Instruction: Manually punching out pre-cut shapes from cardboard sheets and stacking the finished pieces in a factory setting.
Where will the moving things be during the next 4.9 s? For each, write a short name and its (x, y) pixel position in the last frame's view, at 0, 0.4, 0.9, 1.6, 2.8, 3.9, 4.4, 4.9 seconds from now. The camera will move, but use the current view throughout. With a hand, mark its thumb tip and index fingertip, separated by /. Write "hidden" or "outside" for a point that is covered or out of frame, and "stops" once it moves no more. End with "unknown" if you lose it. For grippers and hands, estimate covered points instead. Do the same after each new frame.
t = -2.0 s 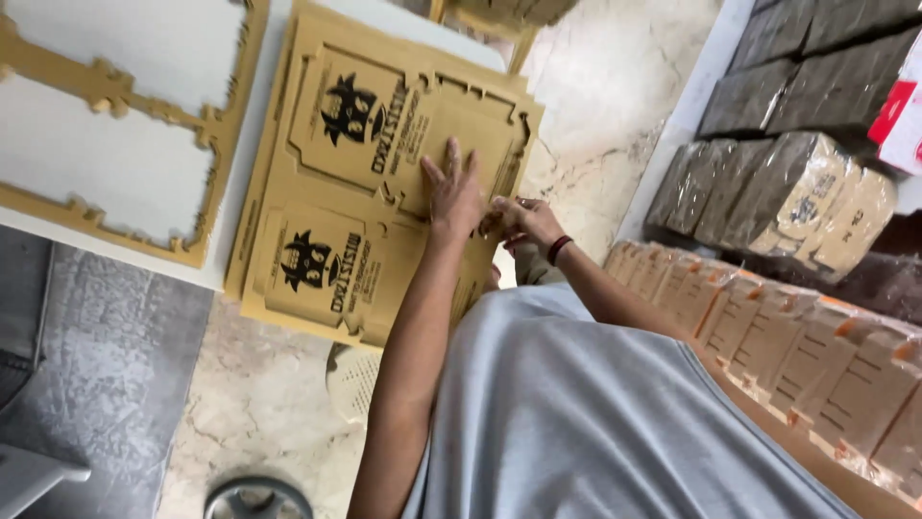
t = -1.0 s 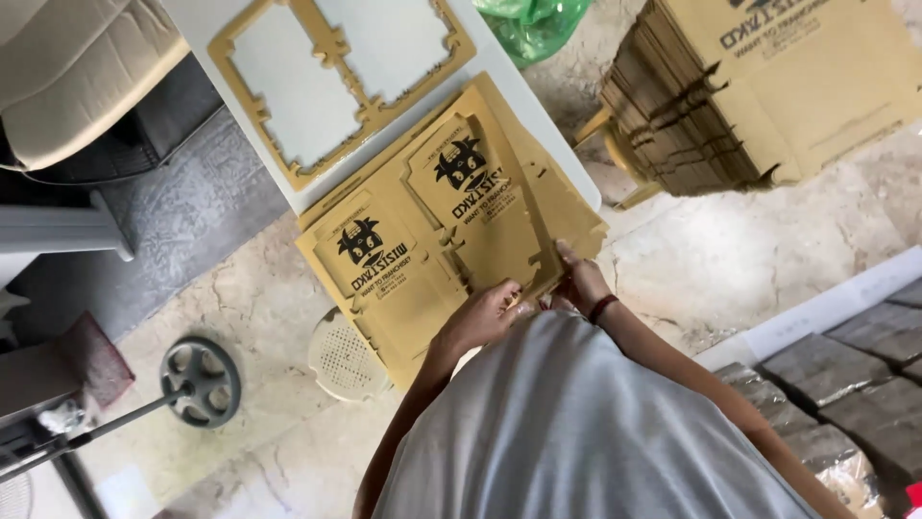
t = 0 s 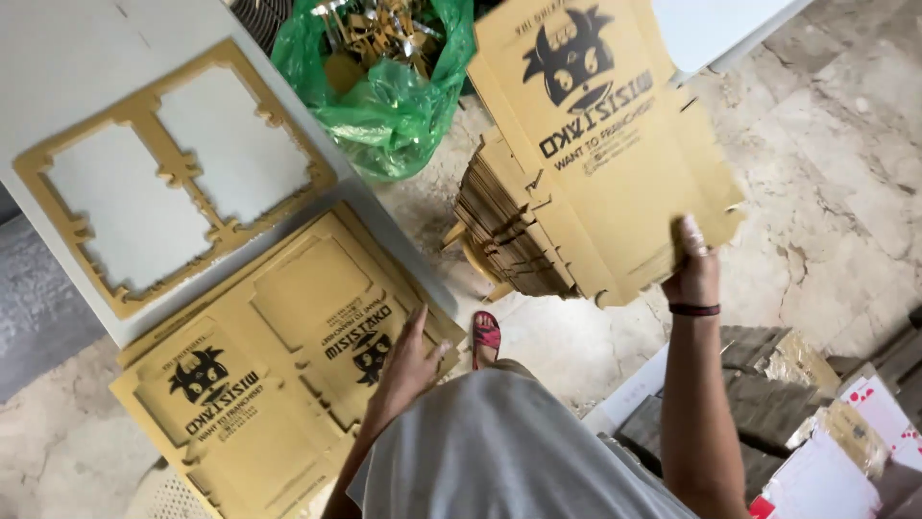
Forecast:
printed cardboard box blanks: (605, 147) (573, 194) (563, 194) (560, 186) hidden hidden hidden hidden
printed cardboard box blanks: (238, 425) (238, 425) (238, 425) (238, 425) (234, 418) (247, 425) (255, 420) (263, 413)
die-cut cardboard sheet frame: (295, 368) (291, 371) (291, 371) (291, 371) (295, 380) (301, 383) (304, 385) (313, 378)
left hand: (449, 343)/(426, 302) (483, 205)/(469, 147) (469, 171)/(472, 139) (442, 196)/(434, 141) outside (318, 440)/(358, 424) (358, 427)/(369, 431) (356, 428)/(368, 437)
right hand: (677, 223)/(686, 210) (628, 224)/(626, 236) (646, 212)/(645, 212) (676, 218)/(671, 210) (325, 462)/(331, 466) (353, 458)/(371, 466) (346, 458)/(361, 461) (356, 456)/(365, 452)

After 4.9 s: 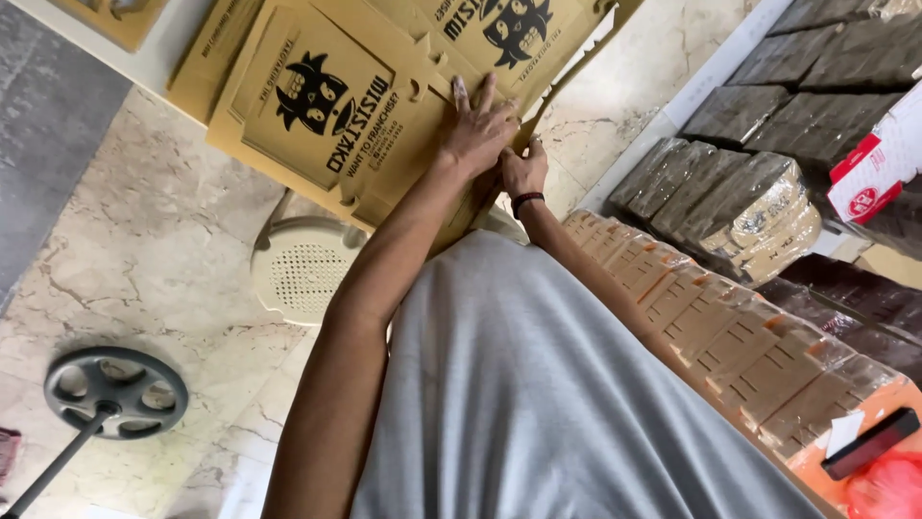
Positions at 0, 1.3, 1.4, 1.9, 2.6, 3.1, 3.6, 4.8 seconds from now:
die-cut cardboard sheet frame: (429, 69) (435, 79) (435, 82) (441, 79) (433, 84) (429, 86) (430, 92) (410, 99)
left hand: (492, 126)/(506, 135) (496, 161)/(435, 116) (493, 162)/(435, 117) (493, 160)/(438, 118) (468, 189)/(451, 127) (440, 193)/(462, 132) (453, 192)/(460, 129) (424, 226)/(465, 177)
right hand: (507, 151)/(513, 147) (512, 157)/(518, 156) (509, 164)/(504, 152) (514, 155)/(505, 156) (486, 184)/(489, 189) (481, 184)/(493, 211) (487, 180)/(493, 209) (441, 250)/(444, 266)

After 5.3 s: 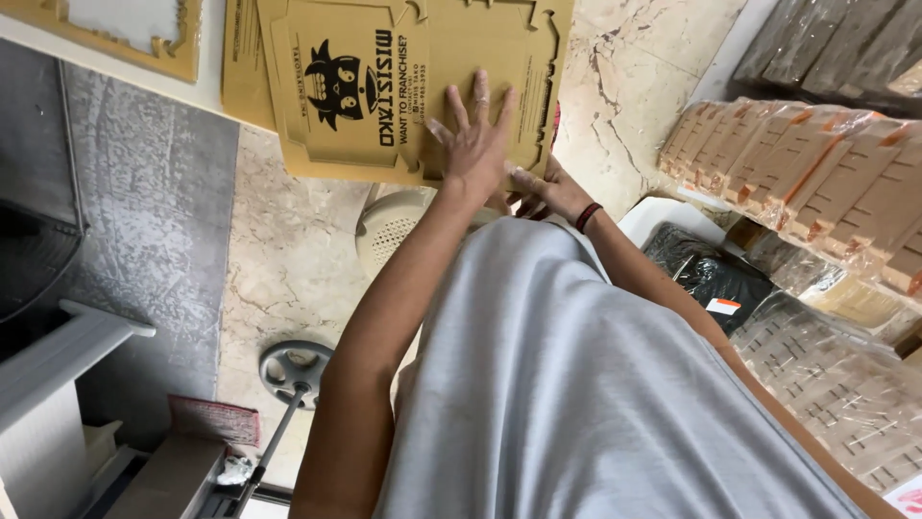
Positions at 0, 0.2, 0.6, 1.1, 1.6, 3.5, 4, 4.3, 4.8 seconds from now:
printed cardboard box blanks: (415, 94) (410, 93) (408, 98) (407, 92) (396, 91) hidden hidden (410, 90) (410, 90)
die-cut cardboard sheet frame: (432, 12) (430, 12) outside outside outside hidden outside stops
left hand: (476, 159)/(513, 86) (484, 156)/(516, 85) (484, 149)/(516, 77) (487, 156)/(512, 78) (503, 152)/(513, 73) unknown
right hand: (512, 174)/(520, 163) (513, 168)/(522, 146) (517, 152)/(515, 161) (513, 150)/(511, 164) (507, 165)/(509, 170) (764, 249)/(742, 253) (755, 219)/(737, 226) (749, 145)/(735, 160) (769, 120)/(770, 119)

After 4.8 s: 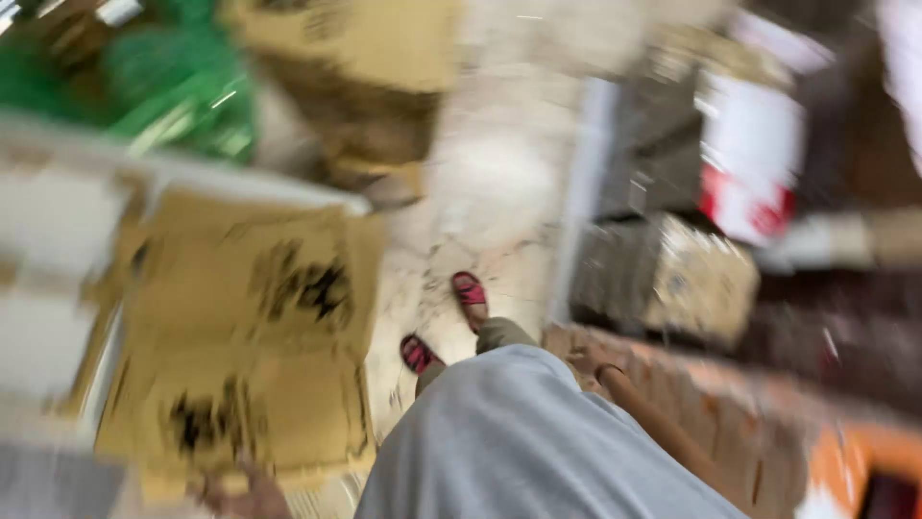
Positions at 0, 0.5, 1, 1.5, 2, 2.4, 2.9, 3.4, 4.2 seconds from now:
printed cardboard box blanks: (245, 418) (245, 418) (239, 404) (256, 392) (259, 397) (252, 400) (240, 402) (254, 398) (253, 395)
die-cut cardboard sheet frame: (245, 353) (245, 353) (231, 334) (231, 322) (222, 337) (232, 341) stops
left hand: (254, 416)/(221, 420) (322, 487)/outside (267, 437)/(237, 447) (267, 436)/(239, 443) (277, 437)/(257, 443) (271, 445)/(250, 447) (266, 445)/(214, 479) (334, 458)/(345, 467) (304, 447)/(285, 483)
right hand: (563, 355)/(569, 351) (393, 192)/(399, 180) (299, 197)/(280, 176) (280, 202)/(237, 183) (263, 212)/(215, 191) (259, 197)/(222, 207) (267, 182)/(242, 198) (256, 194)/(234, 205) (253, 193)/(234, 206)

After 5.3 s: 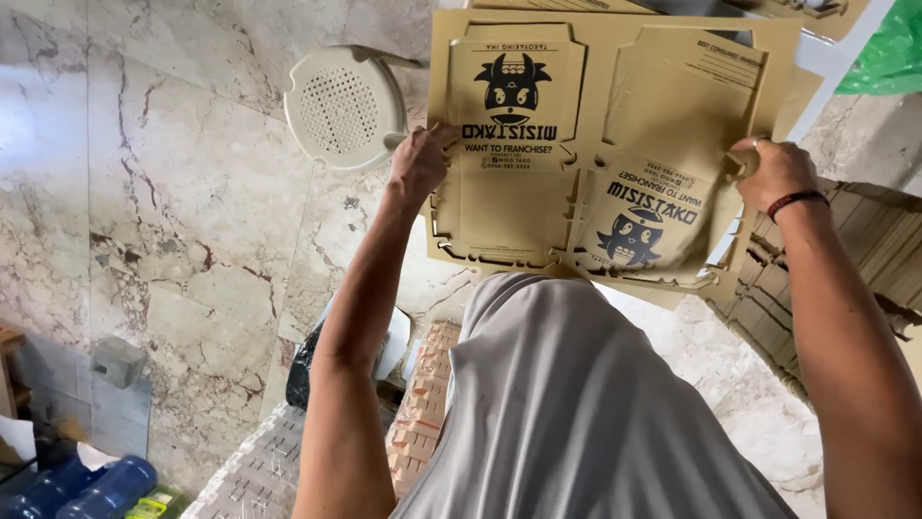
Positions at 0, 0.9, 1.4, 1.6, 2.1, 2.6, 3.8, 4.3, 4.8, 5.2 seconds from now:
die-cut cardboard sheet frame: (591, 156) (584, 157) (590, 156) (584, 159) (603, 155) (616, 155) outside outside outside outside
left hand: (433, 153)/(461, 130) (434, 158)/(450, 133) (425, 166)/(453, 139) (427, 163)/(450, 130) (431, 116)/(452, 108) (452, 116)/(465, 108) outside outside outside outside
right hand: (749, 185)/(734, 152) (753, 185)/(732, 149) (764, 172)/(753, 142) (775, 176)/(758, 144) (844, 177)/(831, 145) (802, 180)/(792, 153) outside outside unknown

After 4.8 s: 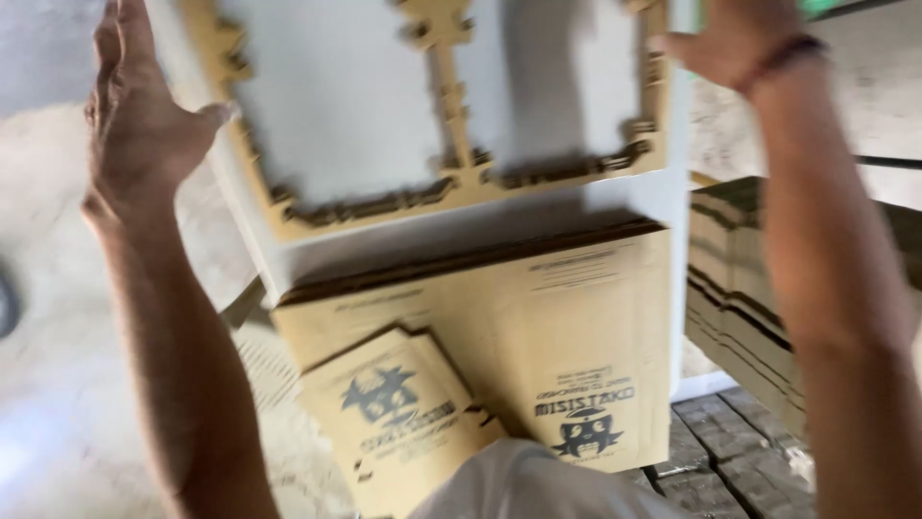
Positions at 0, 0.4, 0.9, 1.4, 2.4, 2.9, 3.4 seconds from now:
printed cardboard box blanks: (403, 432) (403, 432) (403, 432) (403, 432) (515, 469) outside (910, 355)
die-cut cardboard sheet frame: (442, 27) (442, 40) (450, 40) (475, 85) stops
left hand: (225, 119)/outside (335, 242)/(337, 220) (327, 231)/(323, 234) (333, 458)/(267, 437) outside outside (875, 505)/(842, 483)

